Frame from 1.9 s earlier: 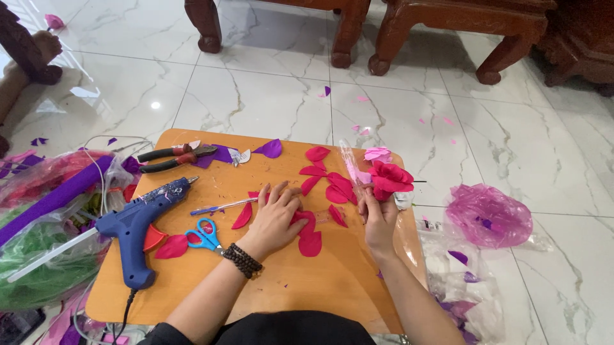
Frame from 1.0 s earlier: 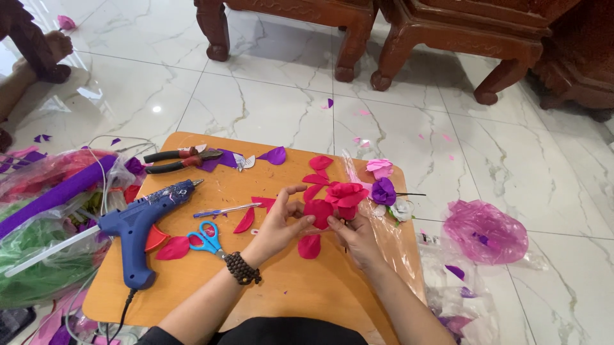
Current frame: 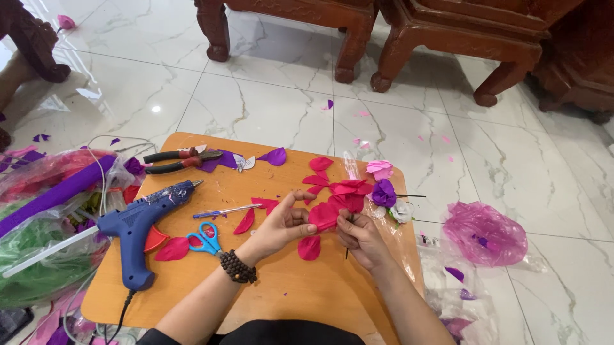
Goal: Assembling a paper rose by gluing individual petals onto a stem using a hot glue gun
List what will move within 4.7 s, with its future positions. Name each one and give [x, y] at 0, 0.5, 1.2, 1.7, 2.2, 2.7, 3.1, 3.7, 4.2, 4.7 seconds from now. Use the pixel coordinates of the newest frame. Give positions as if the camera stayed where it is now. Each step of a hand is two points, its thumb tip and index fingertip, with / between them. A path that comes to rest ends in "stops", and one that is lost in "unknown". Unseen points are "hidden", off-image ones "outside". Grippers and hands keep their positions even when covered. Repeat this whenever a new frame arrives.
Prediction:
red paper rose on a stem: [350, 196] [336, 202] [326, 210] [320, 209] [329, 235] [326, 236] [325, 231] [333, 245] [332, 243] [333, 256]
left hand: [315, 228]/[313, 197] [315, 222]/[315, 217] [315, 221]/[315, 217] [321, 232]/[312, 215] [310, 268]/[320, 266] [318, 267]/[321, 268] [316, 259]/[310, 254] [317, 247]/[308, 216] [314, 247]/[305, 221] [306, 257]/[311, 235]
right hand: [338, 218]/[337, 217] [326, 233]/[325, 230] [313, 240]/[312, 240] [326, 231]/[322, 212] [324, 243]/[325, 221] [324, 247]/[325, 234] [327, 243]/[327, 225] [327, 250]/[329, 224] [321, 249]/[326, 218] [326, 259]/[320, 232]

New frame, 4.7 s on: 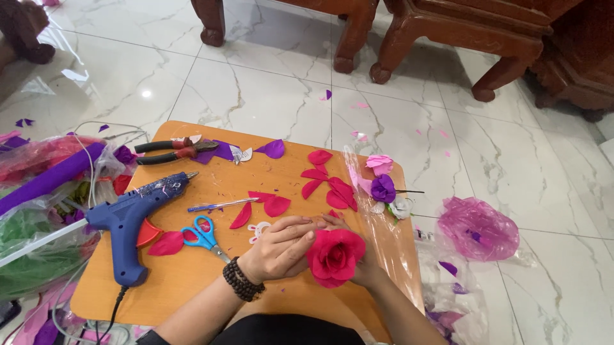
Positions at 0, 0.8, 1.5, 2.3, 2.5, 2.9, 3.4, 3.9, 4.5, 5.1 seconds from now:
red paper rose on a stem: [336, 256] [337, 253] [342, 229] [338, 231] [342, 230] [342, 232] [344, 231] [338, 238] [329, 238] [324, 231]
left hand: [310, 257]/[316, 235] [319, 245]/[316, 241] [326, 242]/[322, 244] [329, 248]/[327, 241] [327, 250]/[326, 245] [324, 252]/[327, 247] [306, 228]/[315, 201] [303, 225]/[315, 221] [304, 218]/[315, 218] [314, 223]/[320, 213]
right hand: [327, 257]/[322, 229] [337, 240]/[328, 220] [339, 237]/[360, 226] [331, 231]/[348, 223] [337, 236]/[356, 226] [330, 235]/[350, 220] [331, 238]/[345, 219] [327, 247]/[339, 222] [330, 247]/[334, 227] [328, 242]/[329, 221]

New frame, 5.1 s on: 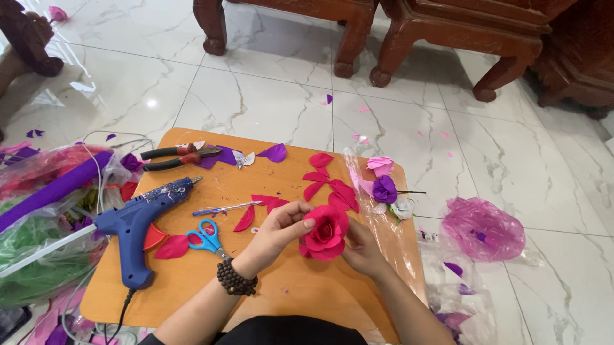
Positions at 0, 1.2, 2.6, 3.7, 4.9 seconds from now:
red paper petal: [314, 220] [329, 250] [320, 217] stops
blue hot glue gun: [134, 218] [134, 218] [139, 218] [244, 230] [240, 230]
left hand: [315, 222]/[321, 212] [330, 251]/[326, 250] [143, 233]/[109, 257] [253, 268]/[261, 263] [249, 268]/[253, 260]
right hand: [329, 241]/[329, 220] [340, 239]/[334, 238] [331, 227]/[336, 222] [337, 220]/[339, 221] [339, 219]/[340, 220]

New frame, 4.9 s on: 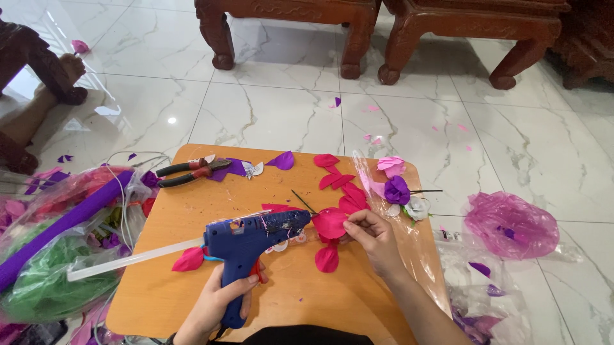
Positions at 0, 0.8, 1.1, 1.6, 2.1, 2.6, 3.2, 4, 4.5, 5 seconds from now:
left hand: [257, 278]/[261, 270] [256, 277]/[258, 272] [252, 278]/[256, 273] [255, 277]/[255, 277] [251, 279]/[255, 272] [261, 292]/[263, 286] [260, 286]/[259, 285] [257, 281]/[252, 282] [262, 288]/[261, 281] [262, 287]/[257, 281]

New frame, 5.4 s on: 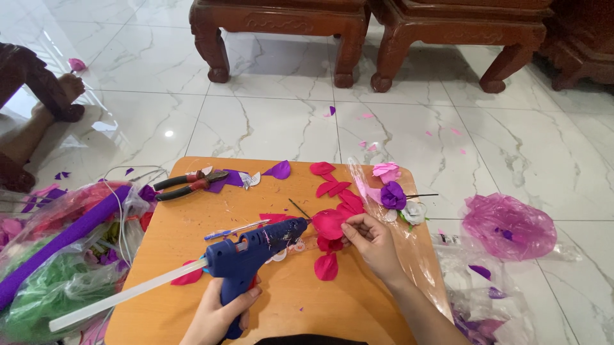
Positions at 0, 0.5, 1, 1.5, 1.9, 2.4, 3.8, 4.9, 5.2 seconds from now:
red paper rose on a stem: [332, 243] [332, 243] [332, 243] [332, 243] [332, 243] [332, 243] [341, 238] [295, 211] [285, 201]
red paper petal: [329, 224] [327, 228] [328, 229] [331, 222] [330, 224] [331, 225] [365, 211] [344, 232] [345, 233]
blue hot glue gun: [248, 254] [253, 251] [257, 251] [236, 247] [244, 248] [247, 249] [166, 253] stops
left hand: [259, 292]/[259, 286] [264, 286]/[261, 282] [266, 286]/[261, 284] [250, 284]/[251, 283] [257, 285]/[253, 286] [258, 287]/[255, 284] [316, 246]/[330, 223] [292, 231]/[300, 233] [284, 225]/[293, 225]
right hand: [342, 228]/[344, 227] [341, 231]/[343, 229] [341, 231]/[342, 229] [345, 226]/[346, 224] [344, 228]/[346, 226] [344, 229]/[346, 228] [388, 216]/[387, 215] [361, 230]/[363, 230] [362, 230]/[364, 232]

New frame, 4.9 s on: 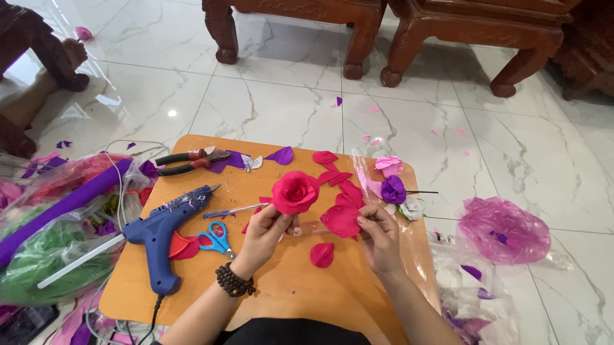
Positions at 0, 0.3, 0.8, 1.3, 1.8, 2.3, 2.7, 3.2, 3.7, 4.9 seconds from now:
red paper rose on a stem: [295, 193] [286, 182] [306, 240] [294, 215] [297, 217] [317, 236] [314, 232] [314, 226] [309, 213] [287, 228]
red paper petal: [342, 219] [342, 220] [346, 219] [344, 218] [340, 225] [367, 205] [357, 223] [359, 212] [343, 218] [332, 228]
left hand: [290, 214]/[297, 216] [282, 207]/[291, 208] [293, 225]/[300, 228] [288, 226]/[291, 228] [290, 229]/[293, 232] [301, 230]/[304, 235] [296, 225]/[301, 227] [291, 230]/[300, 232] [295, 225]/[297, 225] [306, 240]/[299, 218]
right hand: [359, 219]/[360, 219] [359, 219]/[362, 220] [365, 218]/[367, 220] [363, 218]/[366, 220] [358, 223]/[359, 225] [373, 215]/[368, 203] [365, 227]/[351, 202] [367, 221]/[352, 199] [354, 225]/[343, 204] [352, 229]/[354, 229]

